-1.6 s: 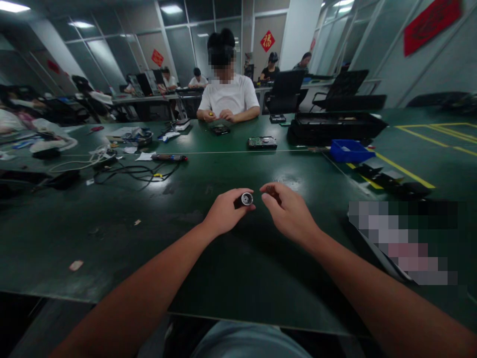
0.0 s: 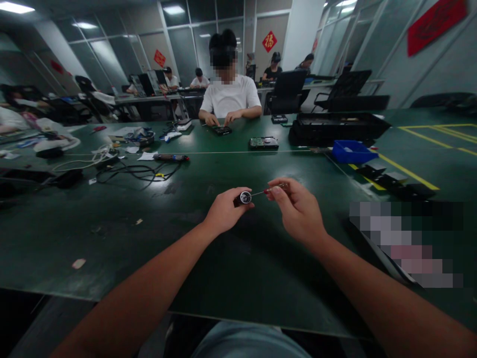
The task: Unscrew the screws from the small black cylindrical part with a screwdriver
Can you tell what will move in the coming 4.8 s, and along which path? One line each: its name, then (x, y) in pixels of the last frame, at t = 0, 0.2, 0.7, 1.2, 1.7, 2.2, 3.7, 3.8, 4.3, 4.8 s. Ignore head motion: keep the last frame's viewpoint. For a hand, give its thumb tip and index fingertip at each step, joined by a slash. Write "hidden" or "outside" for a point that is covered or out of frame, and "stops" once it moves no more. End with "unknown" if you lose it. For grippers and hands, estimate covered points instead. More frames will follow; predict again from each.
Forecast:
right hand: (272, 187)/(268, 185) (287, 180)/(280, 180) (268, 189)/(271, 191) (271, 190)/(265, 189) (286, 179)/(279, 182) (273, 188)/(269, 186) (269, 188)/(269, 191) (263, 192)/(272, 199) (272, 192)/(266, 188) (273, 190)/(267, 188)

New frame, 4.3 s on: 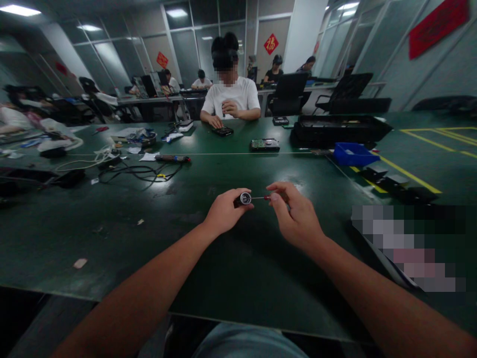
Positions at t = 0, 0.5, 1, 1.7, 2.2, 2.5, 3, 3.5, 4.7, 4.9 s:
right hand: (273, 195)/(267, 190) (274, 192)/(268, 190) (278, 185)/(272, 188) (283, 183)/(276, 186) (265, 193)/(278, 205) (270, 197)/(266, 197) (287, 179)/(281, 185) (277, 186)/(274, 188) (267, 196)/(264, 199) (271, 196)/(264, 193)

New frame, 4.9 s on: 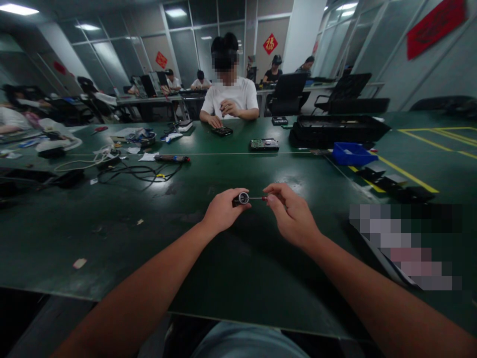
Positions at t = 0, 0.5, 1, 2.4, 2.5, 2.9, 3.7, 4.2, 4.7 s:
small red-handled screwdriver: (265, 199) (268, 192) (269, 194) (273, 192) (273, 191) (269, 194) (277, 196) (272, 201) (267, 207)
small round metal insert: (244, 198) (243, 196) (244, 198) (243, 194) (242, 197) (245, 199) (251, 212) (253, 213) (250, 204)
left hand: (249, 206)/(249, 191) (248, 204)/(249, 189) (249, 205)/(250, 191) (246, 202)/(248, 188) (246, 204)/(247, 189) (249, 207)/(250, 192) (246, 206)/(246, 192) (245, 206)/(246, 192) (254, 210)/(260, 198)
right hand: (270, 195)/(263, 193) (275, 186)/(272, 188) (277, 185)/(273, 188) (283, 180)/(278, 186) (284, 179)/(279, 185) (276, 186)/(272, 188) (271, 198)/(265, 197) (253, 213)/(253, 214) (255, 205)/(252, 204)

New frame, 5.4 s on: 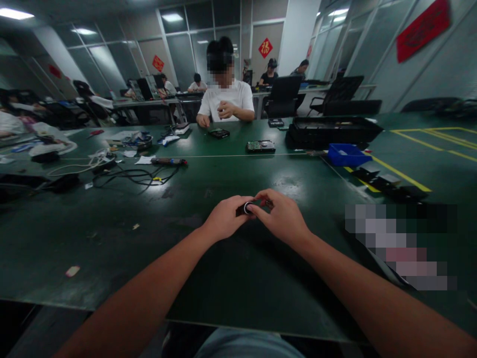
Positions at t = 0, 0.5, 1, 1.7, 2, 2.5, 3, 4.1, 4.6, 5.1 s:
small black cylindrical part: (243, 209) (237, 201) (239, 202) (239, 202) (239, 204) (239, 204) (237, 203) (241, 207) (241, 205) (239, 204)
small red-handled screwdriver: (264, 202) (274, 194) (265, 195) (265, 196) (268, 194) (269, 193) (261, 199) (265, 202) (265, 201) (273, 190)
left hand: (253, 215)/(258, 202) (248, 206)/(248, 192) (250, 208)/(251, 193) (249, 208)/(249, 192) (251, 210)/(252, 194) (250, 210)/(251, 194) (249, 208)/(248, 196) (252, 215)/(253, 202) (251, 213)/(251, 200) (250, 210)/(251, 196)
right hand: (251, 206)/(255, 201) (265, 192)/(261, 191) (271, 193)/(266, 187) (268, 194)/(266, 190) (271, 188)/(271, 188) (275, 183)/(274, 189) (265, 202)/(260, 200) (264, 197)/(261, 189) (267, 197)/(265, 184) (285, 179)/(280, 184)

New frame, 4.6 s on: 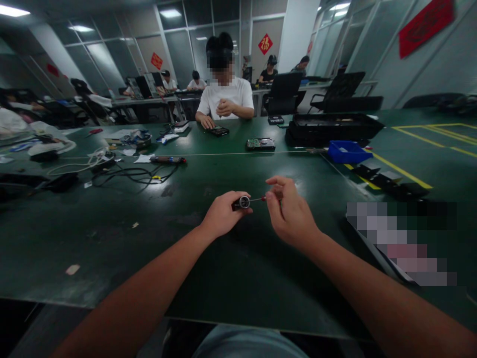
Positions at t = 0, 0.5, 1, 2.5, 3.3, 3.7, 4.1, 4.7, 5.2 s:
small red-handled screwdriver: (265, 199) (273, 188) (262, 196) (265, 194) (268, 193) (265, 195) (264, 196) (265, 192) (269, 190)
right hand: (267, 195)/(265, 181) (284, 177)/(279, 181) (262, 191)/(270, 198) (268, 187)/(266, 191) (272, 186)/(271, 190) (265, 187)/(268, 194) (265, 192)/(263, 189) (270, 185)/(266, 188) (277, 179)/(273, 184)

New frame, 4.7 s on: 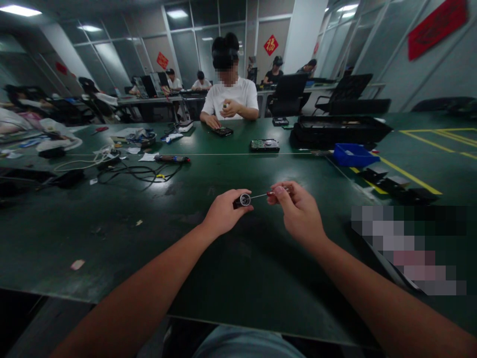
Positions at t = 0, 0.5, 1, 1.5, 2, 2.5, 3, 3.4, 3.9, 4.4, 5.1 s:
small red-handled screwdriver: (271, 194) (274, 191) (268, 198) (268, 195) (275, 191) (271, 196) (272, 197) (269, 199) (270, 199) (277, 199) (268, 234)
small round metal insert: (245, 200) (246, 200) (246, 201) (244, 200) (244, 199) (246, 202) (246, 204) (246, 205) (247, 206) (262, 236) (261, 237)
right hand: (276, 187)/(272, 189) (283, 181)/(279, 186) (268, 191)/(274, 200) (271, 192)/(269, 189) (285, 181)/(280, 185) (274, 192)/(272, 192) (275, 191)/(273, 192) (272, 193)/(270, 194) (272, 192)/(269, 194) (275, 190)/(273, 194) (265, 242)/(261, 240)

